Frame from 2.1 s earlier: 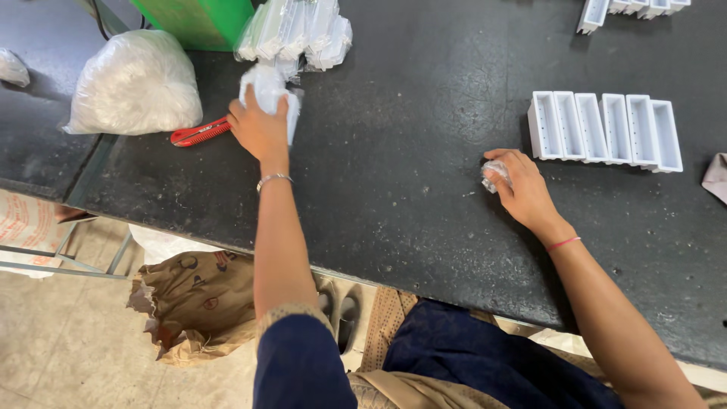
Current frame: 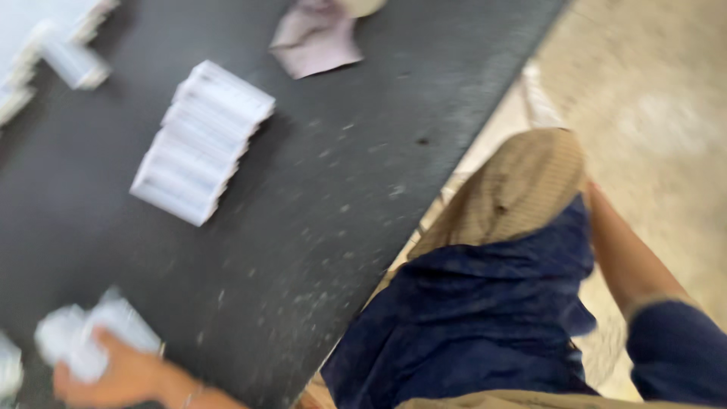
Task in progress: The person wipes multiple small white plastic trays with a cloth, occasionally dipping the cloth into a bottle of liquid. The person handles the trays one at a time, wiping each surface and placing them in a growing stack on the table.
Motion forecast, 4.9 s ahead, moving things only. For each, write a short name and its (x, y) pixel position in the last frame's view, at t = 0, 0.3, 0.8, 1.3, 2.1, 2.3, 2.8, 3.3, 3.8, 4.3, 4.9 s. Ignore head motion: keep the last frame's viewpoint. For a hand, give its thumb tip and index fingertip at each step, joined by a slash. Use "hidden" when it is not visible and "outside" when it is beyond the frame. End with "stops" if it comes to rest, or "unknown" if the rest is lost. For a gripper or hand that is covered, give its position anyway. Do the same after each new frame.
bunch of plastic-wrapped white parts: (97, 335) (97, 323) (99, 304) (61, 340) (66, 343) (66, 343) (66, 343) (66, 343) (66, 343) (66, 343) (56, 349)
mauve cloth: (316, 40) (316, 40) (316, 40) (303, 18) (124, 256) (133, 251) (137, 249) (141, 247) (147, 236) (148, 247) (184, 230)
left hand: (104, 329)/(52, 362) (100, 311)/(57, 348) (115, 302)/(68, 327) (71, 305)/(40, 317) (106, 271)/(105, 261) (114, 265)/(118, 257) (116, 262)/(119, 256) (118, 260)/(123, 252) (129, 250)/(126, 245) (113, 253)/(143, 225) (131, 253)/(103, 260)
right hand: (531, 147)/(530, 136) (615, 38)/(608, 30) (328, 42)/(320, 5) (300, 14)/(297, 9) (185, 216)/(135, 199) (198, 189)/(151, 170) (177, 188)/(147, 150) (244, 72)/(234, 56) (171, 120)/(146, 103) (141, 261)/(116, 222) (163, 226)/(161, 219)

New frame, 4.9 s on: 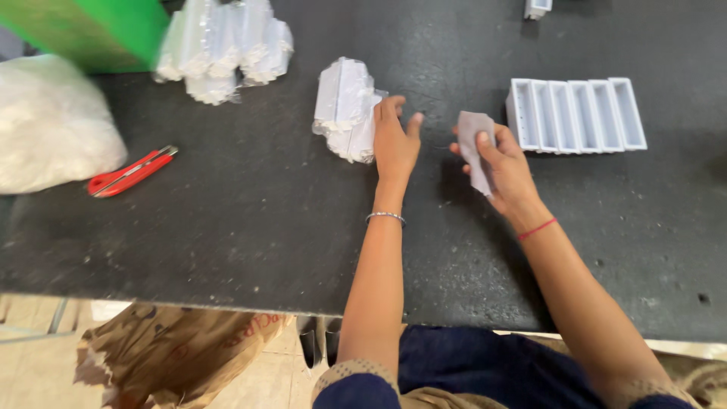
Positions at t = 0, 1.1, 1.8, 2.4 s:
bunch of plastic-wrapped white parts: (349, 110) (274, 110) stops
mauve cloth: (476, 148) (475, 124) (458, 136) (495, 113)
left hand: (421, 115)/(403, 98) (462, 124)/(466, 130) (445, 128)/(437, 124) (452, 112)/(454, 116)
right hand: (481, 132)/(472, 125) (487, 136)/(488, 125) (483, 134)/(467, 109) (506, 118)/(497, 98)

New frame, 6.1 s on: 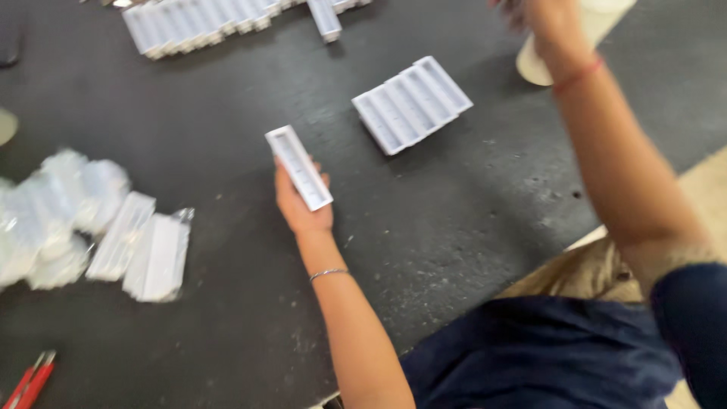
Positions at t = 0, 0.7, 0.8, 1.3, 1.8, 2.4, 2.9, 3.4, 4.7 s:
mauve cloth: hidden (365, 139) (365, 140) (371, 152) (367, 147) (366, 158) (371, 122) (358, 124) (360, 129)
small white plastic tray: (299, 168) (327, 182) (337, 185) (352, 193) (340, 194) (339, 203) (358, 202) stops
left hand: (276, 162)/(293, 150) (315, 163)/(328, 140) (325, 167)/(332, 138) (343, 170)/(351, 155) (328, 168)/(343, 153) (331, 179)/(345, 157) (351, 172)/(363, 156) (354, 166)/(355, 141) (350, 172)/(360, 146)
right hand: outside/(474, 5) (381, 110)/(367, 138) (380, 113)/(374, 136) (374, 115)/(369, 148) (379, 117)/(348, 127) (375, 121)/(337, 146) (393, 102)/(368, 99) (377, 115)/(367, 123) (382, 122)/(359, 119)

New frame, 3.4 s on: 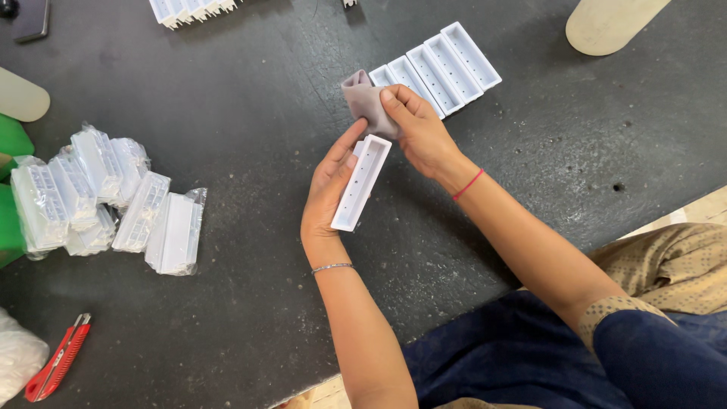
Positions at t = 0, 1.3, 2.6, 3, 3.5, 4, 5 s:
mauve cloth: (367, 103) (367, 111) (334, 222) (350, 116) (354, 195) (366, 103) (369, 116)
small white plastic tray: (361, 183) (359, 186) (305, 165) (356, 165) (315, 159) (349, 155) (312, 165)
left hand: (357, 152)/(362, 123) (352, 159)/(367, 129) (279, 152)/(284, 130) (326, 137)/(335, 119) (275, 151)/(294, 122) (327, 140)/(345, 121) (284, 153)/(296, 118)
right hand: (388, 93)/(377, 102) (390, 103)/(367, 98) (360, 211)/(340, 220) (376, 130)/(354, 121) (381, 187)/(361, 194) (378, 116)/(366, 97) (382, 122)/(369, 106)

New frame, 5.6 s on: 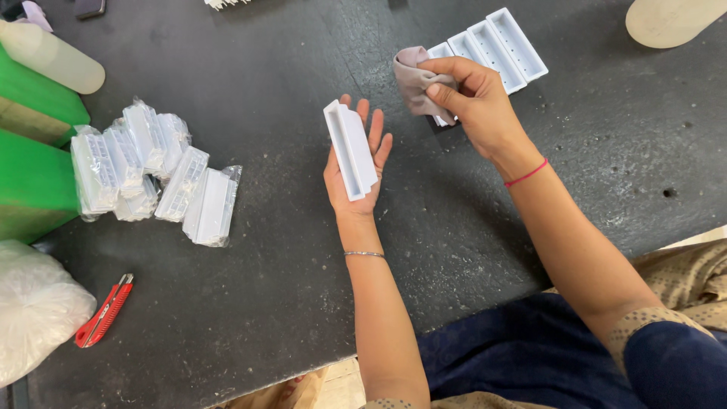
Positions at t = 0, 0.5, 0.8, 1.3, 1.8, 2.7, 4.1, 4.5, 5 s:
mauve cloth: (420, 83) (423, 85) (425, 85) (423, 90) (406, 98) (396, 166) (476, 39) (491, 30) (495, 29)
small white plastic tray: (351, 150) (354, 149) (365, 146) (367, 152) (385, 143) (331, 150) (316, 145) (348, 117) (301, 130)
left hand: (332, 133)/(343, 101) (332, 132)/(351, 108) (338, 130)/(354, 110) (338, 133)/(361, 116) (345, 126)/(369, 110) (283, 152)/(297, 120) (283, 157)/(266, 140) (342, 141)/(312, 113) (402, 127)/(386, 105)
right hand: (431, 89)/(422, 70) (431, 89)/(422, 71) (432, 89)/(424, 71) (431, 93)/(422, 75) (414, 105)/(405, 82) (417, 168)/(391, 164) (485, 50)/(478, 30) (498, 41)/(497, 20) (502, 38)/(501, 17)

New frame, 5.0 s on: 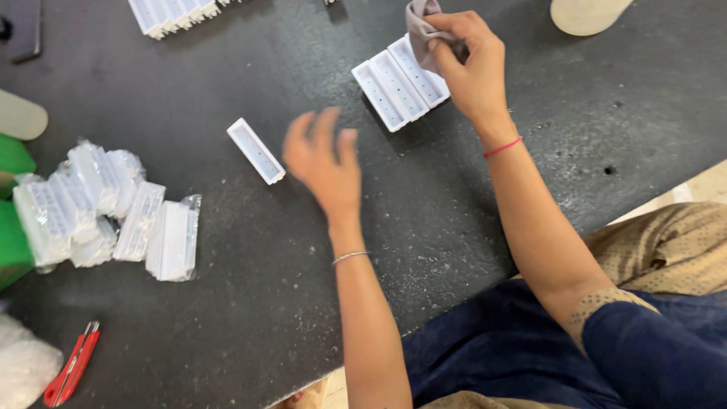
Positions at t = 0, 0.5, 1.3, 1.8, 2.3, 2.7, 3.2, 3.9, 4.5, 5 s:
mauve cloth: (427, 33) (421, 37) (323, 133) (353, 137) (331, 122) (352, 198) (368, 111) (323, 132) (362, 129) (379, 105)
small white plastic tray: (379, 97) (363, 120) (345, 162) (310, 163) (349, 169) (311, 184) (324, 169) (351, 161) (198, 209) (237, 155)
left hand: (355, 136)/(335, 117) (366, 145)/(333, 129) (308, 137)/(321, 130) (272, 143)/(301, 125) (305, 137)/(328, 115) (274, 152)/(284, 146) (279, 153)/(311, 135) (308, 144)/(307, 115) (192, 219)/(149, 223) (259, 183)/(227, 170)
right hand: (435, 41)/(431, 21) (430, 47)/(424, 27) (354, 149)/(326, 143) (379, 140)/(356, 133) (351, 140)/(329, 118) (374, 201)/(348, 204) (385, 116)/(368, 103) (347, 156)/(323, 135) (376, 137)/(358, 125) (393, 113)/(376, 97)

